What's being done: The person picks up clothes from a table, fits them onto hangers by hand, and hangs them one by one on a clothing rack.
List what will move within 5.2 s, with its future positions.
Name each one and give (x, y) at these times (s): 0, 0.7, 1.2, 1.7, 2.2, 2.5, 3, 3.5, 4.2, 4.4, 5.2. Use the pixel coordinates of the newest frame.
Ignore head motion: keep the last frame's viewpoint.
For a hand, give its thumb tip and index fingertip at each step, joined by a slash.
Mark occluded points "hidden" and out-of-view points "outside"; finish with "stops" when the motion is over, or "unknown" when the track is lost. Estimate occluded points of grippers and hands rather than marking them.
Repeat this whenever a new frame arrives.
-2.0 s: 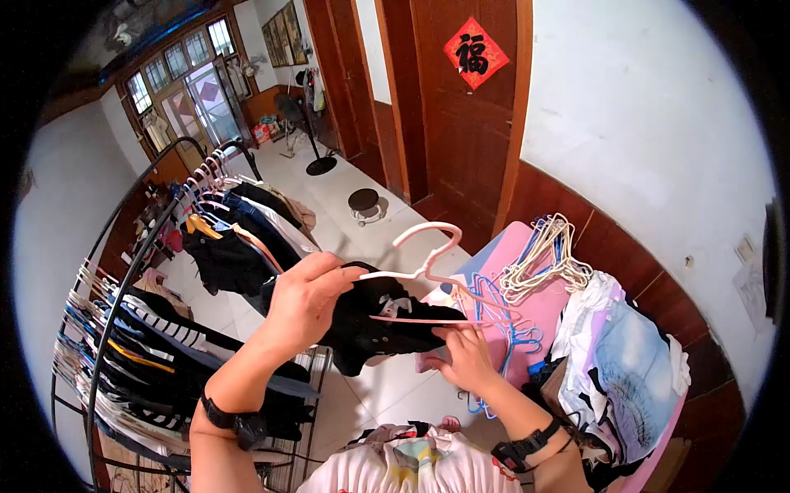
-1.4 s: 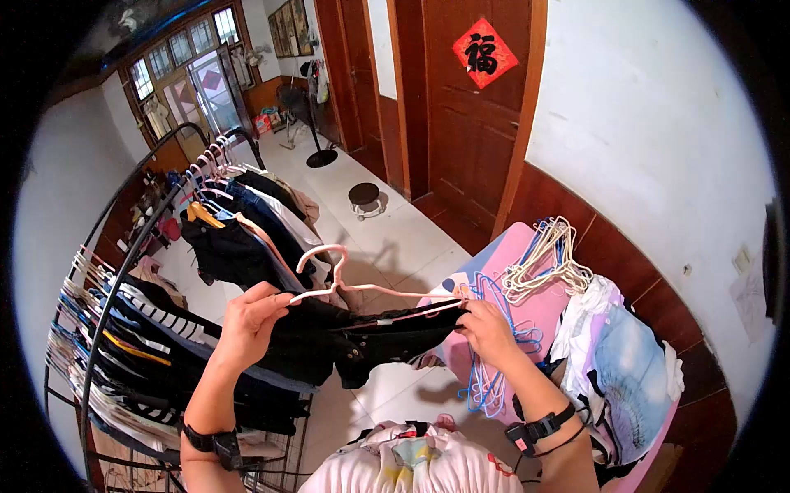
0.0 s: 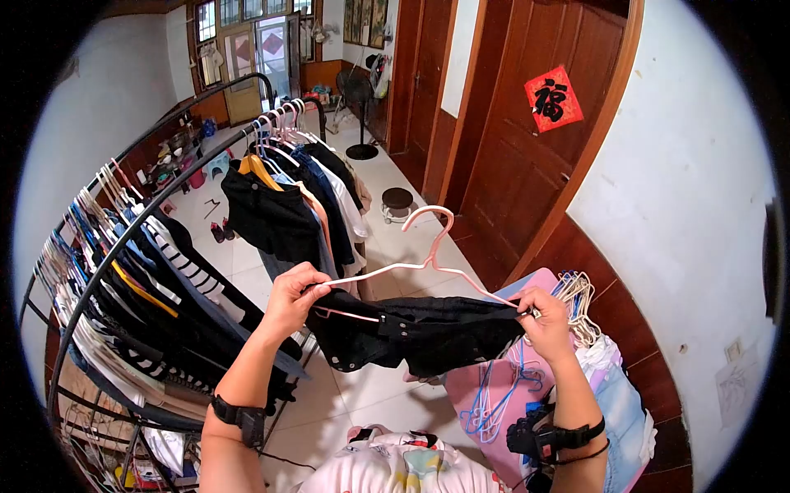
black shorts with white stripes: (413, 333) (408, 341) (467, 369) (583, 450) (592, 452) (597, 446) (593, 448) (605, 448) (607, 449) (609, 448) (603, 452)
pink hanger: (427, 271) (424, 265) (502, 314) (637, 385) (637, 407) stops
left hand: (327, 286)/(327, 283) (323, 277)/(323, 274) (390, 306)/(388, 303) (582, 375)/(580, 371) (589, 384)/(598, 378) (576, 410)/(599, 407) (601, 410)/(603, 411) (603, 414)/(608, 412) (602, 417)/(612, 412) (605, 418)/(616, 410) (598, 420)/(613, 413)
right hand: (523, 308)/(526, 306) (523, 318)/(529, 312) (548, 381)/(553, 359) (641, 450)/(650, 442) (620, 449)/(634, 436) (610, 442)/(627, 422) (601, 423)/(604, 417) (617, 419)/(616, 418) (616, 425)/(617, 423) (613, 429)/(615, 427) (610, 421)/(610, 420)

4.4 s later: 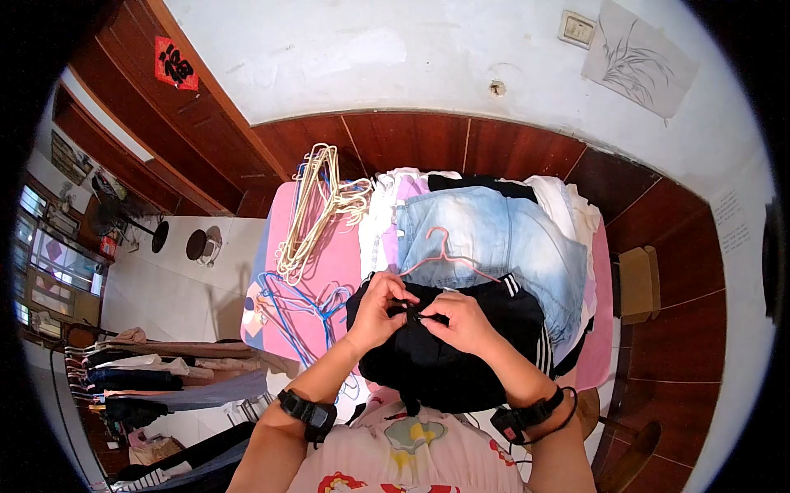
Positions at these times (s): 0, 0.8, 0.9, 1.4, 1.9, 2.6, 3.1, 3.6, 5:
black shorts with white stripes: (438, 355) (443, 355) (443, 355) (442, 355) (442, 353) (443, 356) (444, 355) (448, 345) (294, 435)
pink hanger: (443, 260) (443, 260) (443, 260) (443, 260) (443, 260) (443, 260) (443, 260) (443, 263) (273, 490)
left hand: (407, 311)/(402, 297) (403, 317)/(411, 296) (399, 314)/(410, 303) (409, 318)/(416, 321) (413, 313)/(402, 307) (406, 319)/(407, 319) (411, 313)/(400, 312) (407, 300)/(402, 292) (220, 478)/(213, 479)
right hand: (424, 321)/(428, 314) (422, 305)/(426, 298) (422, 305)/(426, 298) (418, 303)/(420, 297) (424, 307)/(421, 306) (420, 304)/(421, 299) (427, 309)/(425, 306) (476, 300)/(485, 289) (356, 473)/(350, 478)

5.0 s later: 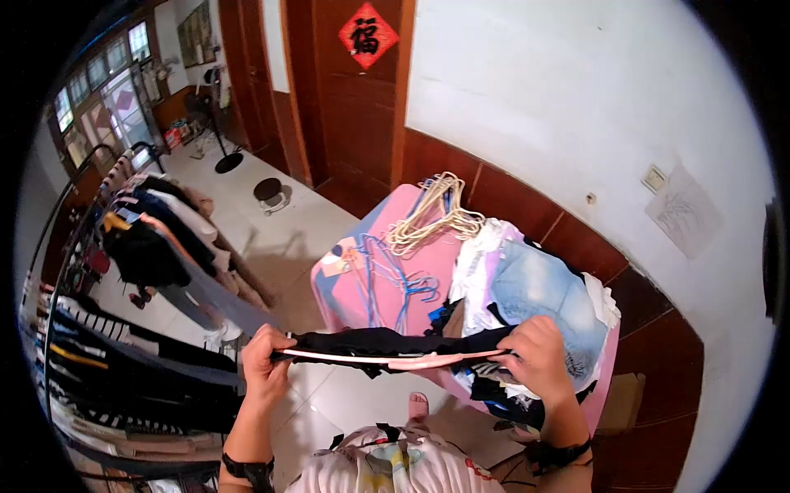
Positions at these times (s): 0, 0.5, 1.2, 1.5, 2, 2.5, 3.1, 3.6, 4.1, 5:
black shorts with white stripes: (393, 345) (275, 410) (216, 341) (192, 315) (131, 262) (137, 262) (145, 271) stops
pink hanger: (401, 361) (232, 380) (176, 301) (156, 275) (103, 228) (116, 232) stops
left hand: (295, 347)/(289, 342) (178, 403)/(171, 402) (146, 349)/(137, 341) (137, 312)/(129, 302) (119, 272)/(100, 261) (137, 282)/(120, 269) (160, 296)/(146, 279) (253, 357)/(246, 332) (361, 369)/(369, 346) (503, 314)/(506, 305)
right hand: (498, 355)/(510, 344) (334, 365)/(334, 347) (234, 291)/(236, 280) (188, 268)/(189, 259) (126, 239)/(128, 232) (134, 244)/(133, 237) (172, 257)/(173, 251) (320, 373)/(323, 365) (409, 411)/(412, 404) (560, 359)/(569, 355)

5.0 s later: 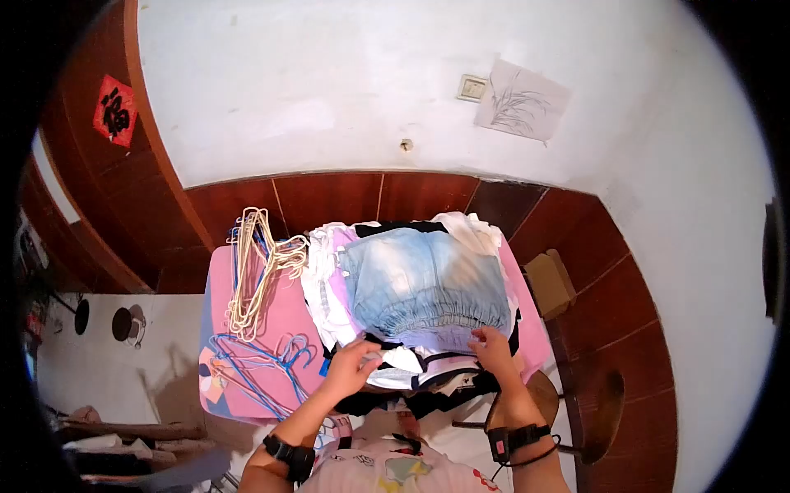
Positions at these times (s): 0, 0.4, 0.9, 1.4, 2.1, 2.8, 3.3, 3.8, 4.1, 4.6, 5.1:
light blue denim shorts: (426, 283) (430, 279) (448, 281) (360, 417) outside outside outside outside outside outside outside
blue hanger: (265, 370) (265, 370) (265, 370) (265, 370) (265, 370) (265, 370) (265, 370) (265, 370) (265, 370) (262, 375) (213, 400)
left hand: (380, 355)/(378, 342) (395, 328)/(392, 316) (335, 281)/(337, 273) outside/(122, 482) unknown
right hand: (469, 341)/(476, 330) (484, 325)/(485, 315) (542, 254)/(534, 243) (600, 273)/(589, 253) (354, 471)/(352, 471) outside (257, 489)/(214, 485) outside (300, 422)/(295, 417) (280, 366)/(278, 366) (242, 389)/(240, 385)

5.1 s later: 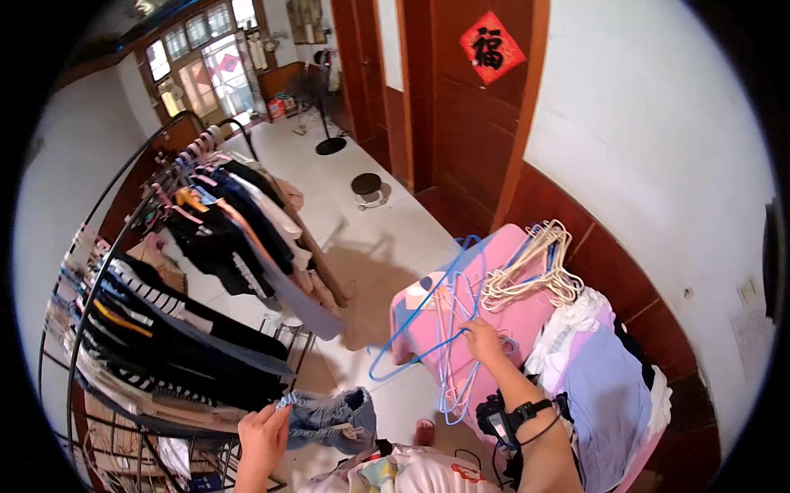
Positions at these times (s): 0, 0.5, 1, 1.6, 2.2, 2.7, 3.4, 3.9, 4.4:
light blue denim shorts: (331, 422) (296, 377) (288, 358) (317, 384) (274, 333) (280, 346) (282, 346) (292, 366) (253, 312)
blue hanger: (438, 314) (395, 309) (318, 394) (320, 356) (301, 300) (236, 306) (222, 306) (212, 336) (174, 269)
left hand: (288, 412)/(290, 401) (240, 378)/(244, 352) (256, 372)/(262, 351) (254, 349)/(263, 331) (186, 317)/(196, 292) (172, 335)/(176, 322) (188, 325)/(190, 312) (215, 382)/(211, 362) (223, 388)/(224, 375)
right hand: (466, 333)/(467, 329) (407, 369)/(421, 381) (343, 404)/(350, 418) (376, 322)/(374, 318) (315, 344)/(303, 317) (376, 330)/(371, 319) (316, 315)/(305, 291) (289, 344)/(286, 331) (231, 294)/(231, 285)

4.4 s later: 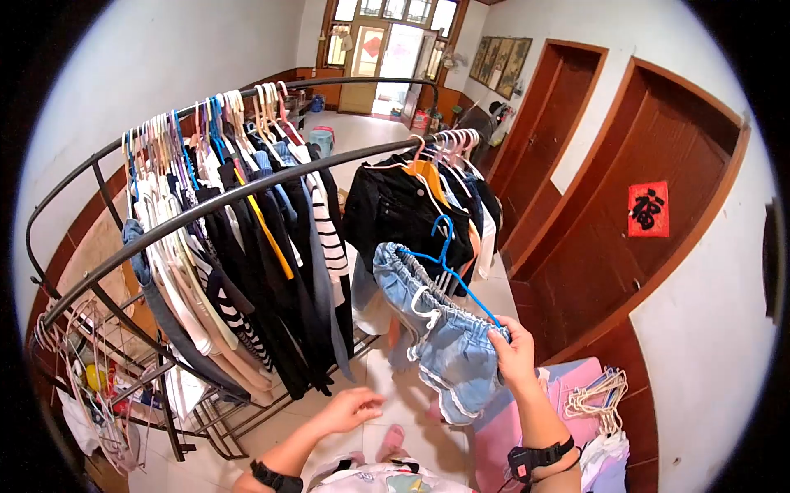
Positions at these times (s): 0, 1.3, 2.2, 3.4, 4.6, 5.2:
light blue denim shorts: (442, 339) (403, 249) stops
blue hanger: (442, 265) (421, 170) (418, 168) hidden hidden hidden
lavender shirt: (614, 481) (614, 481) (614, 481) (614, 481) outside outside
left hand: (384, 405)/(387, 390) (435, 188)/(426, 174) (452, 325)/(450, 325) outside outside outside
right hand: (488, 331)/(488, 321) (455, 238)/(460, 222) (383, 267)/(385, 254) outside outside outside

